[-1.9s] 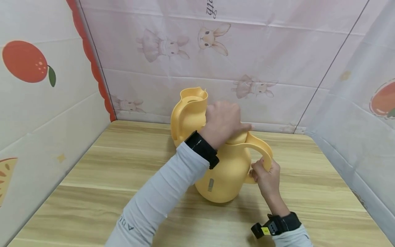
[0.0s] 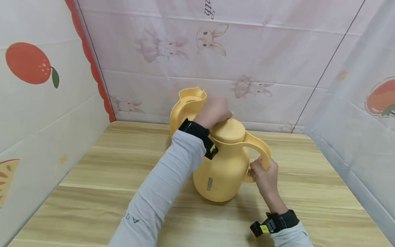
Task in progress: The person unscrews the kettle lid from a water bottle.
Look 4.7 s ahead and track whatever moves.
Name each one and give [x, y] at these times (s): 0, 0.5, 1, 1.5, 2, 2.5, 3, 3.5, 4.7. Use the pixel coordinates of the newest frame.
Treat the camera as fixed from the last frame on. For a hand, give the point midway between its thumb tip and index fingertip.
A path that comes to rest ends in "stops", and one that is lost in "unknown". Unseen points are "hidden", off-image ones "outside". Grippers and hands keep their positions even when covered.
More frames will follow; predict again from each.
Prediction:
left hand: [225, 116] [219, 116] [213, 116] [208, 119] [206, 126] [207, 135] [210, 141] [221, 145] [239, 135]

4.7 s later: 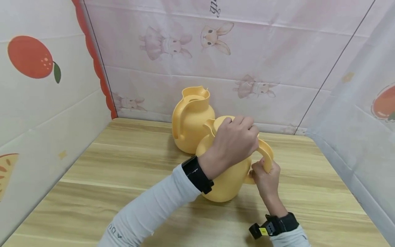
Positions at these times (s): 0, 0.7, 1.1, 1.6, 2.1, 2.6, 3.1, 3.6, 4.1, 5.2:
left hand: [243, 136] [244, 124] [244, 122] [242, 118] [231, 114] [225, 111] [217, 112] [208, 113] [204, 116] [203, 121]

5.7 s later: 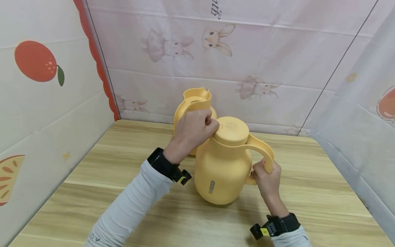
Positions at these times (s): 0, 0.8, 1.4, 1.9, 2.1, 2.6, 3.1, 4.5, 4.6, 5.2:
left hand: [204, 125] [205, 122] [212, 121] [220, 123] [226, 126] [237, 132] [240, 137] [241, 133] [242, 131] [239, 126]

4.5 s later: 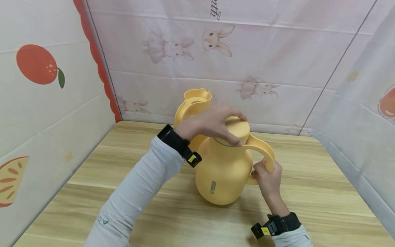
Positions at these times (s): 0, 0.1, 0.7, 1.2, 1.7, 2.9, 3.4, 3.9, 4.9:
yellow and white kettle lid: [232, 130] [233, 127] [229, 124] [213, 121] [194, 126] [179, 153] [177, 160] [178, 162] [179, 172]
left hand: [241, 133] [242, 130] [239, 125] [222, 122] [204, 127] [185, 155] [184, 161] [185, 164] [180, 169]

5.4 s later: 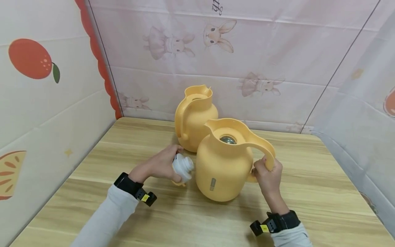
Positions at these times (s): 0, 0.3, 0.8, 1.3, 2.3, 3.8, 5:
yellow thermos kettle: [225, 166] [225, 166] [224, 166] [225, 166] [224, 166] [226, 165] [243, 156]
yellow and white kettle lid: [180, 169] [181, 172] [180, 170] [178, 170] [176, 176] [184, 173] [201, 165]
left hand: [180, 164] [182, 170] [179, 167] [174, 171] [173, 178] [180, 174] [197, 167]
right hand: [256, 165] [256, 165] [256, 165] [256, 165] [255, 164] [257, 162] [274, 156]

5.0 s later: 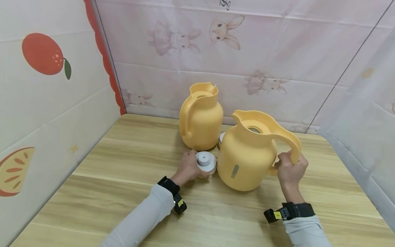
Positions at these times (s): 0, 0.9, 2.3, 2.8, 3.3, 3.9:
yellow thermos kettle: [248, 156] [257, 153] [283, 151] [290, 150] [293, 149] [297, 145]
yellow and white kettle lid: [206, 164] [213, 165] [237, 165] [244, 163] [246, 159] [251, 154]
left hand: [201, 166] [207, 168] [226, 165] [233, 166] [236, 164] [241, 160]
right hand: [281, 157] [291, 157] [317, 160] [325, 161] [327, 160] [329, 155]

